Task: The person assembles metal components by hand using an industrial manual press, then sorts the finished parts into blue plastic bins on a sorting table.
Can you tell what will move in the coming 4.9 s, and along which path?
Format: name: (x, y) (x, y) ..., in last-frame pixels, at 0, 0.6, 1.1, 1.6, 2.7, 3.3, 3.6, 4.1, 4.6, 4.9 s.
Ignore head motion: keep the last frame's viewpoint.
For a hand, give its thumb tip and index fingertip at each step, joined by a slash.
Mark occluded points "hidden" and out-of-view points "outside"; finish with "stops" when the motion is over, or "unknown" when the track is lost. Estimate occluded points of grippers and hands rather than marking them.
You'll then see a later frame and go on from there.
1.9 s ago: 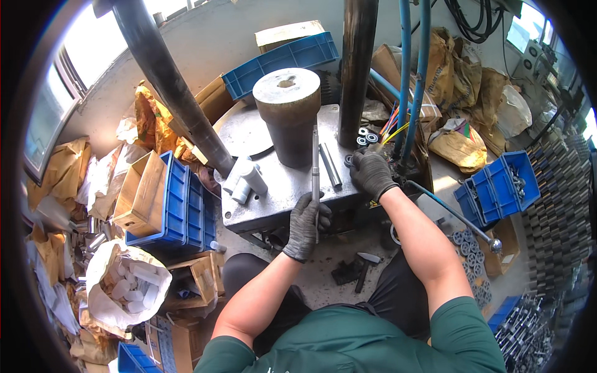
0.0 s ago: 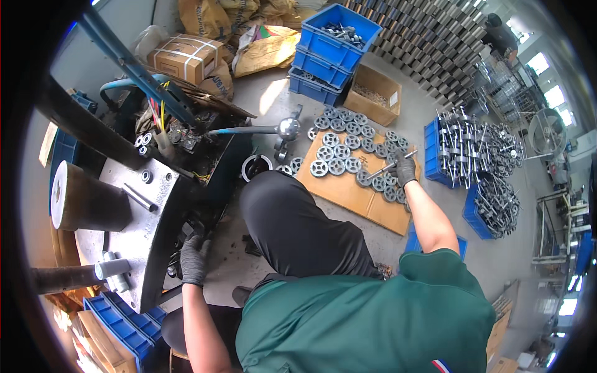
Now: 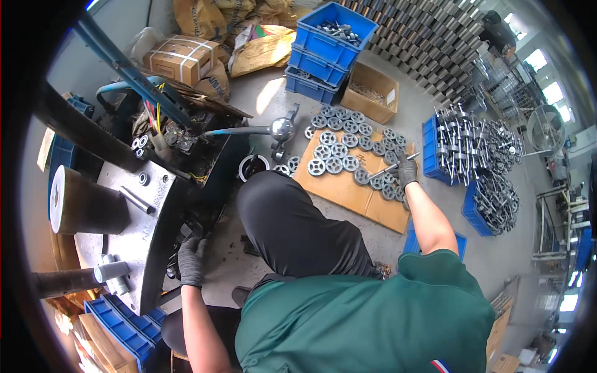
steel shaft with collar: (392, 167) (388, 172) (379, 161) (376, 163) (357, 166) (366, 196) (402, 177) (218, 181) (129, 259) (139, 245)
grey metal gear wheel: (362, 176) (362, 176) (362, 176) (358, 179) (351, 181) (348, 214) (366, 202) (211, 247) (167, 243) (177, 239)
left hand: (204, 243)/(202, 239) (203, 250)/(201, 241) (212, 255)/(209, 248) (217, 264)/(213, 260) (218, 265)/(214, 261) (220, 260)/(216, 256) (221, 252)/(216, 245) (210, 246)/(187, 218) (151, 241)/(153, 230) (165, 233)/(166, 222)
right hand: (396, 148)/(395, 158) (399, 160)/(392, 167) (368, 159)/(370, 158) (355, 172)/(364, 167) (349, 172)/(355, 169) (350, 208)/(349, 212) (367, 193)/(363, 183) (205, 237)/(186, 201) (177, 209)/(184, 211) (178, 225)/(196, 227)

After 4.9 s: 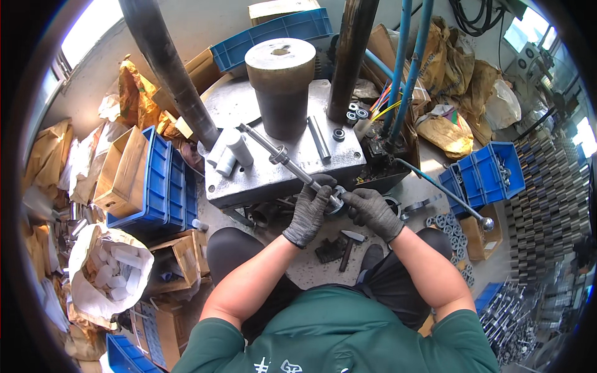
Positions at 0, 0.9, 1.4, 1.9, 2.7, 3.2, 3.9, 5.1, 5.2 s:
steel shaft with collar: (291, 166) (351, 208) (342, 194) (340, 188) (249, 5) outside outside stops
grey metal gear wheel: (334, 200) (364, 258) (361, 247) (350, 244) (277, 49) (278, 53) (283, 50) stops
steel tube sleeve: (318, 138) (318, 138) (318, 135) (329, 129) outside outside outside outside outside
blue press lever with ball knob: (441, 188) (441, 188) (441, 188) (437, 182) (436, 183) (451, 170) (431, 189) (426, 201) (426, 202)
left hand: (329, 186)/(330, 180) (369, 243)/(370, 242) (360, 219)/(368, 231) (357, 223)/(353, 222) (277, 28)/(275, 28) (284, 30)/(281, 32) (286, 24)/(285, 24) stops
right hand: (342, 193)/(344, 206) (390, 206)/(389, 204) (401, 201)/(402, 199) (458, 213)/(459, 197) (452, 218)/(446, 203) (481, 153)/(487, 137) (450, 231)/(447, 215) (437, 253)/(442, 253) (437, 253)/(442, 253)

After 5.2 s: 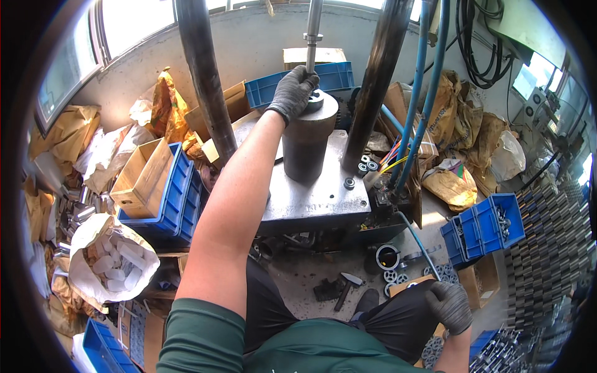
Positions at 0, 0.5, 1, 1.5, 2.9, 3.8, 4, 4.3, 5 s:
steel tube sleeve: (314, 16) (315, 17) (315, 5) (310, 4) (310, 12) (314, 21) (313, 25) (312, 29) (311, 34)
blue press lever with ball knob: (422, 249) (440, 199) (434, 228) (426, 244) (438, 203) (424, 245) (423, 244) (423, 245) (441, 203)
left hand: (316, 78)/(316, 78) (314, 76)/(301, 60) (321, 17)/(321, 15) (320, 21)/(316, 18) (313, 72)/(313, 76) (315, 75)/(315, 78) (315, 75)/(315, 80) (315, 74)/(316, 79) (310, 72)/(311, 72)
right hand: (428, 295)/(433, 295) (473, 161)/(471, 157) (457, 237)/(457, 230) (433, 286)/(433, 277) (471, 172)/(470, 157) (432, 293)/(430, 284) (434, 292)/(431, 284) (433, 296)/(428, 288) (476, 165)/(476, 162)

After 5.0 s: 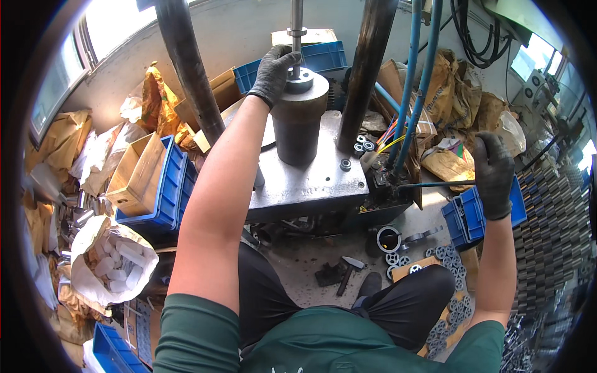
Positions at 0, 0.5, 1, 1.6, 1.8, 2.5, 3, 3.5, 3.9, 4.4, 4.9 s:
steel shaft with collar: (297, 44) (297, 46) (296, 50) (296, 54) stops
small ball bearing: (345, 164) (345, 164) (345, 164) (345, 164) (345, 164) (345, 164) (345, 164) (345, 164) (345, 164) (338, 175) (333, 184)
blue press lever with ball knob: (442, 184) (423, 224) (422, 232) (424, 221) (425, 222) (425, 224) (434, 212) (439, 168) (439, 170) (443, 172) (445, 194)
left hand: (298, 52)/(299, 52) (286, 40)/(296, 54) (287, 40)/(296, 54) (294, 42)/(300, 56) (291, 40)/(300, 56) (290, 43)/(297, 55) (288, 40)/(301, 54) (284, 42)/(295, 49) (267, 45)/(269, 42) (349, 155)/(352, 144) (333, 196)/(334, 186)
right hand: (477, 144)/(477, 141) (438, 272)/(435, 257) (426, 285)/(432, 285) (441, 271)/(438, 258) (441, 273)/(437, 261) (443, 273)/(438, 262) (467, 219)/(465, 211) (451, 106)/(460, 104) (455, 118)/(461, 117) (462, 126)/(460, 120) (466, 172)/(467, 165)

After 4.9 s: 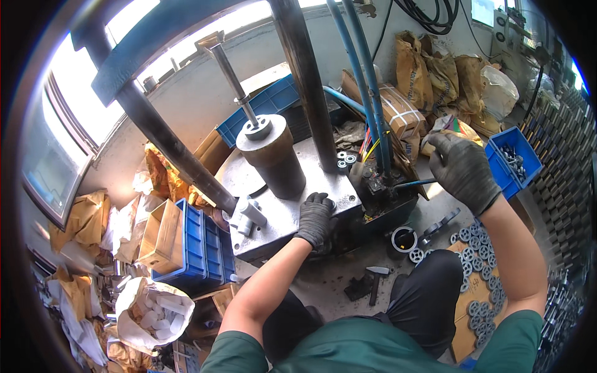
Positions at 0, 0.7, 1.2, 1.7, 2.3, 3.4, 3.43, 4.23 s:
steel shaft with collar: (248, 109) (248, 109) (246, 108) (242, 106) (218, 104) (244, 90) (244, 90) (253, 79)
grey metal gear wheel: (257, 128) (257, 128) (257, 129) (259, 122) (241, 110) (261, 101) (261, 101) (267, 96)
steel tube sleeve: (229, 72) (229, 72) (227, 70) (215, 73) (162, 92) (202, 54) (204, 53) (227, 35)
small ball bearing: (330, 204) (334, 206) (339, 207) (307, 166) (269, 128) (273, 125) stops
blue press lever with ball knob: (420, 183) (438, 210) (438, 210) (438, 210) (438, 210) (413, 165) (412, 165) (420, 197)
left hand: (334, 215)/(332, 206) (318, 232)/(329, 237) (232, 97)/(232, 98) (231, 93)/(243, 102) (195, 97)/(213, 98) (224, 70)/(240, 82) (225, 70)/(241, 81) (242, 58)/(257, 71)
right hand: (435, 153)/(435, 146) (321, 252)/(315, 232) (336, 217)/(339, 205) (305, 173)/(308, 165) (311, 176)/(309, 169) (406, 109)/(402, 94) (407, 110)/(402, 94) (437, 204)/(434, 182)

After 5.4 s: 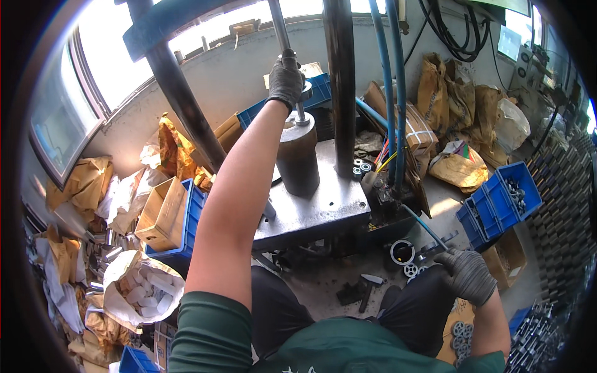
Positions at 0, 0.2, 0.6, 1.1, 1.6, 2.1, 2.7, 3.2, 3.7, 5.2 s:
steel shaft with collar: (293, 75) (292, 75) (293, 74) (294, 75) (294, 74) (294, 74) (293, 74) (293, 75) (293, 75) (326, 219)
grey metal gear wheel: (302, 91) (303, 92) (303, 91) (304, 92) (304, 92) (305, 92) (305, 92) (304, 93) (304, 93) (339, 234)
steel tube sleeve: (279, 24) (280, 27) (281, 30) (284, 30) (281, 26) (281, 27) (281, 29) (282, 29) (282, 29) (292, 183)
small ball bearing: (301, 121) (301, 121) (302, 121) (302, 121) (302, 122) (301, 121) (301, 121) (301, 123) (301, 122) (366, 263)
blue press lever with ball knob: (428, 229) (429, 234) (428, 235) (432, 189) (428, 233) (429, 234) (429, 234) (428, 234) (430, 231) (431, 200)
left hand: (287, 48)/(299, 65) (286, 48)/(298, 63) (286, 48)/(299, 64) (290, 48)/(301, 65) (288, 49)/(301, 66) (289, 48)/(298, 65) (289, 48)/(298, 64) (289, 49)/(298, 66) (288, 51)/(300, 68) (295, 191)/(316, 204)
right hand: (442, 274)/(440, 265) (443, 282)/(440, 273) (443, 284)/(439, 276) (448, 143)/(445, 124) (440, 281)/(436, 270) (441, 282)/(440, 274) (442, 281)/(439, 274) (442, 281)/(440, 274) (444, 274)/(440, 265) (449, 171)/(454, 167)

